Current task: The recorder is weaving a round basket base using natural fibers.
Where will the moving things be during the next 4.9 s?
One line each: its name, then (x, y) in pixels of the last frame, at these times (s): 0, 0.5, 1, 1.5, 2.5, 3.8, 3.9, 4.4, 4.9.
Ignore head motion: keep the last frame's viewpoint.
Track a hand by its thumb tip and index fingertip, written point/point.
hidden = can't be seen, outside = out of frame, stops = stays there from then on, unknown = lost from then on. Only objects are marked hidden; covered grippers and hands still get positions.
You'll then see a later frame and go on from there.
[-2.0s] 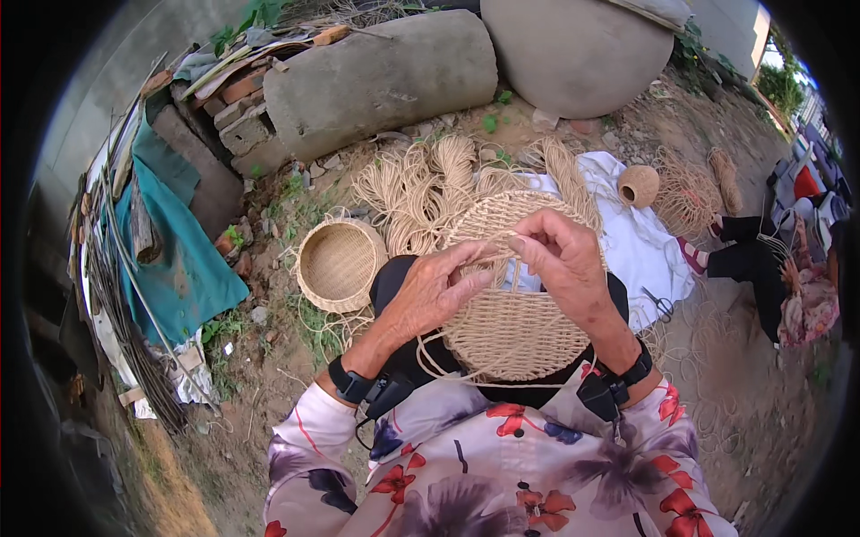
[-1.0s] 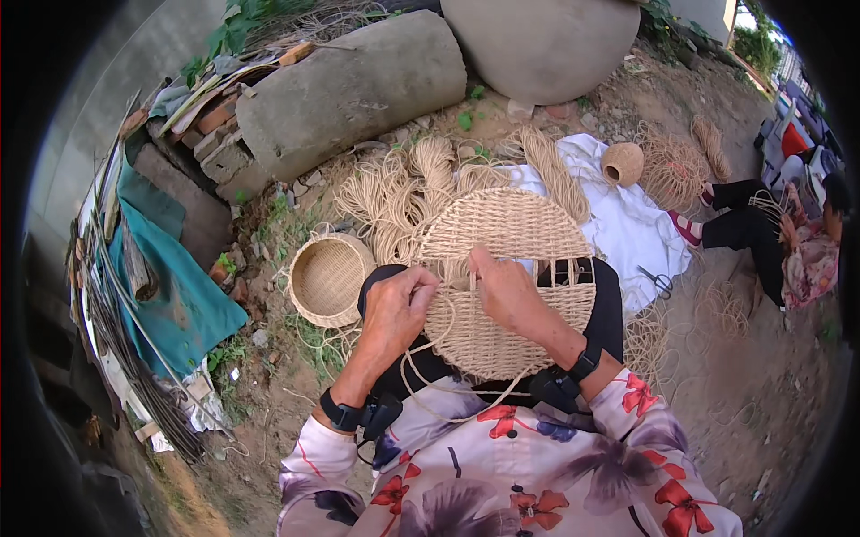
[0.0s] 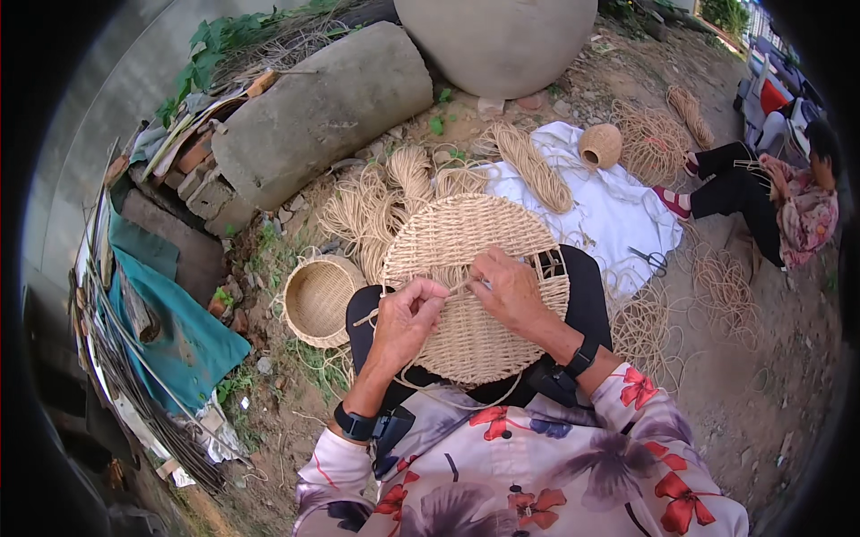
long tan fiber weaving strand: (458, 286) (467, 284) (529, 265) (501, 276) (538, 260) (571, 272) (569, 276) (496, 279) (500, 280)
left hand: (439, 297)/(444, 296) (442, 294)/(445, 286) (496, 283)/(496, 273) (466, 289)/(470, 287) (527, 263)/(520, 264) (410, 249)/(407, 242) (373, 269)/(369, 263) (385, 308)/(386, 300) (376, 310)/(365, 314)
right hand: (478, 280)/(482, 276) (501, 277)/(496, 270) (569, 259)/(575, 257) (532, 271)/(530, 266) (556, 262)/(559, 260) (678, 271)/(681, 275) (713, 290)/(715, 291) (576, 281)/(573, 270) (616, 265)/(615, 266)

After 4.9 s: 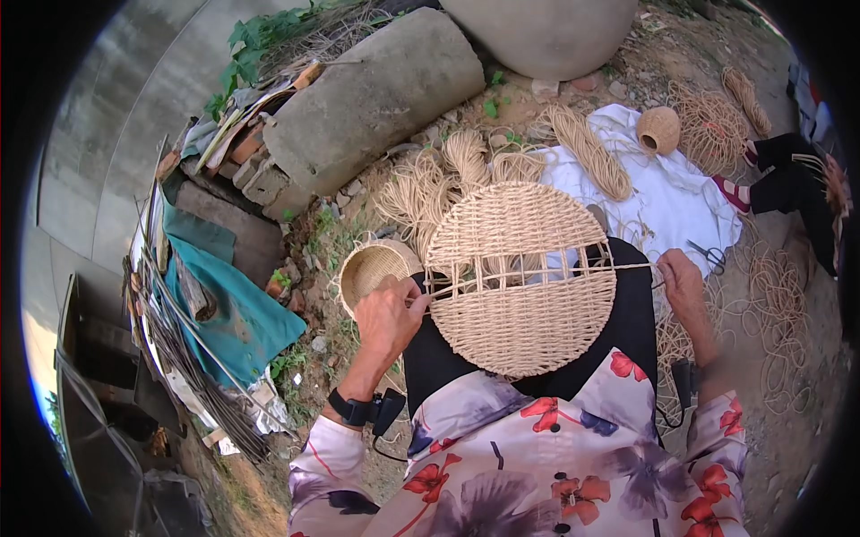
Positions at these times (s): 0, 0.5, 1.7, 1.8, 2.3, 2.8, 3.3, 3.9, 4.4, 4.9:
long tan fiber weaving strand: (551, 273) (532, 274) (593, 271) (594, 272) (524, 282) (605, 271) (612, 271) (605, 292) (596, 267) (610, 248)
left hand: (424, 297)/(413, 300) (431, 297)/(420, 290) (462, 310)/(470, 291) (453, 303)/(458, 283) (474, 298)/(474, 286) (550, 285)/(560, 271) (586, 282)/(589, 274) (592, 274)/(593, 267) (582, 263)/(571, 268) (602, 251)/(602, 247)
right hand: (673, 265)/(673, 265) (635, 273)/(631, 259) (510, 295)/(505, 288) (512, 298)/(508, 293) (563, 277)/(555, 269) (628, 274)/(624, 256) (632, 272)/(631, 277) (622, 311)/(631, 307) (620, 287)/(617, 276) (593, 307)/(606, 263)

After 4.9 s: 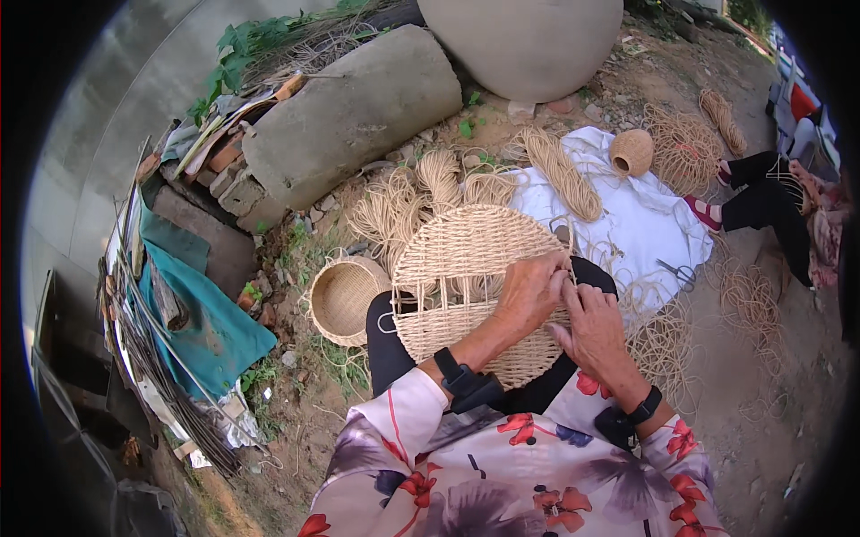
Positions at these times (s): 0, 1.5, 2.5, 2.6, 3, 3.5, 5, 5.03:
long tan fiber weaving strand: (570, 268) (548, 272) (498, 280) (515, 274) (516, 271) (537, 269) (494, 282) (493, 282)
left hand: (562, 271)/(562, 268) (533, 284)/(556, 252) (479, 287)/(486, 269) (491, 289)/(495, 274) (498, 288)/(512, 269) (497, 291)/(512, 259) (467, 303)/(478, 282) (465, 301)/(478, 279)
right hand: (554, 326)/(566, 283) (557, 278)/(560, 278) (520, 298)/(512, 285) (540, 286)/(538, 276) (530, 287)/(535, 284) (552, 277)/(556, 275) (506, 290)/(511, 290) (503, 291)/(509, 292)

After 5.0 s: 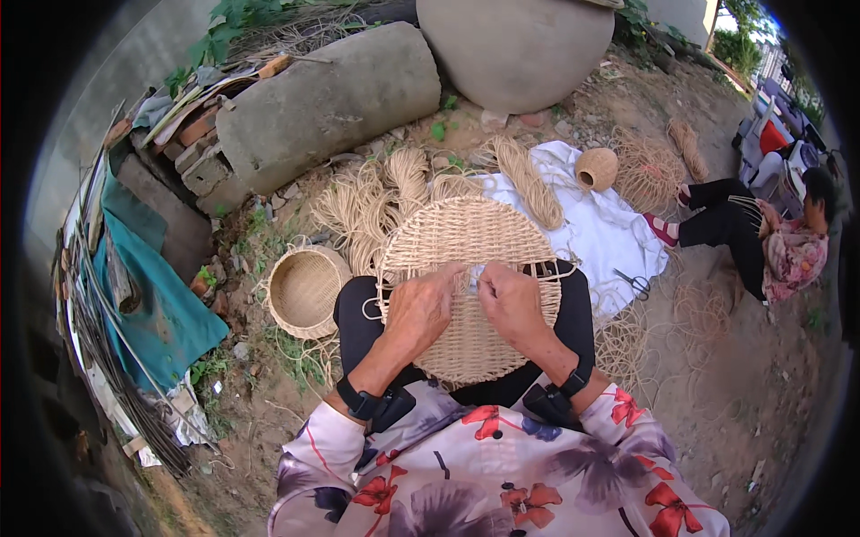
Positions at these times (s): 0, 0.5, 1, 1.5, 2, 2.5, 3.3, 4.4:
long tan fiber weaving strand: (474, 273) (482, 264) (437, 276) (421, 276) (424, 275) (406, 286) (370, 292) (367, 280)
left hand: (446, 290)/(460, 269) (436, 290)/(447, 261) (367, 281)/(358, 263) (400, 282)/(399, 256) (405, 284)/(427, 248) (372, 285)/(361, 258) (341, 297)/(331, 298) (309, 283)/(298, 289)
right hand: (483, 282)/(489, 283) (523, 264)/(527, 260) (527, 279)/(529, 277) (445, 292)/(440, 286) (435, 288)/(439, 280) (510, 294)/(508, 292) stops

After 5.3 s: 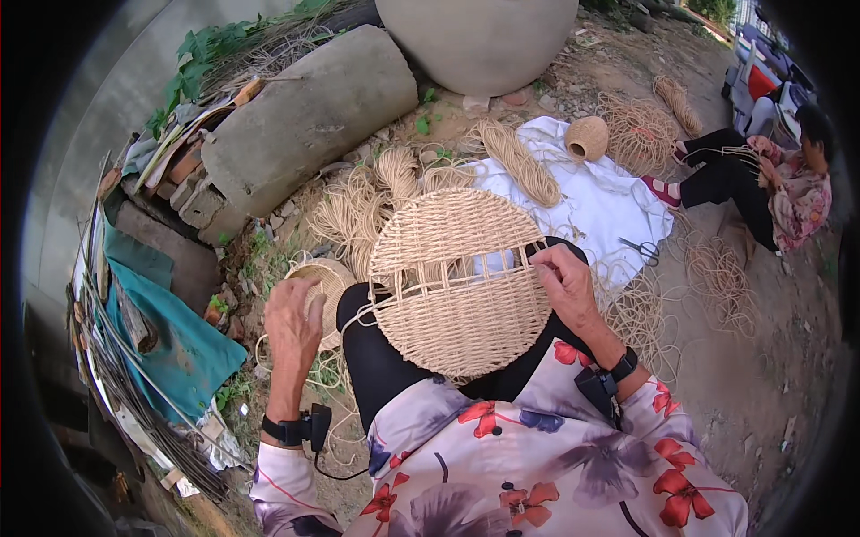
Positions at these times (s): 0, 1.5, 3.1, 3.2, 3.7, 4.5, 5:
long tan fiber weaving strand: (430, 286) (385, 308) (319, 339) (320, 339) (373, 312) (385, 296) (343, 309)
left hand: (319, 299)/(315, 283) (366, 324)/(358, 320) (267, 379)/(260, 372) (261, 391)/(253, 383) (357, 331)/(354, 316) (388, 306)/(378, 290) (381, 302)/(385, 282)
right hand: (542, 271)/(537, 263) (437, 302)/(429, 298) (394, 310)/(389, 302) (396, 309)/(390, 303) (400, 305)/(396, 301) (408, 297)/(398, 286) (418, 298)/(402, 285)

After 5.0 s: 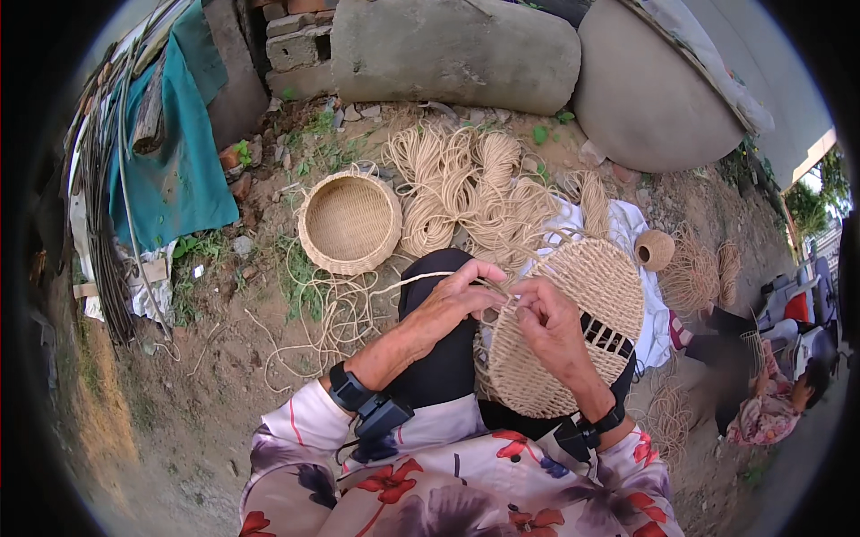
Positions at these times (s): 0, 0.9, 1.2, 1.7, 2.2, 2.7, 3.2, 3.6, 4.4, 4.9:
round woven basket base: (564, 328) (565, 324) (565, 325) (559, 324) (557, 323) (555, 322) (554, 323) (560, 324) (556, 322) (548, 319)
long tan fiber weaving strand: (437, 274) (517, 306) (529, 284) (537, 306) (512, 275) (534, 295) (465, 285) (575, 305) (491, 292) (487, 287)
left hand: (495, 300)/(500, 279) (484, 297)/(485, 280) (481, 300)/(487, 286) (509, 304)/(511, 301) (495, 259)/(500, 249) (518, 301)/(526, 295) (525, 297)/(540, 276) (551, 291)/(556, 279) (546, 317)/(548, 310) (545, 309)/(557, 304)
right hand: (521, 315)/(516, 294) (562, 299)/(556, 292) (563, 301)/(558, 296) (569, 304)/(563, 308) (532, 299)/(534, 296) (541, 307)/(544, 295) (538, 310)/(542, 276) (584, 326)/(587, 322) (558, 314)/(562, 309) (568, 321)/(575, 308)

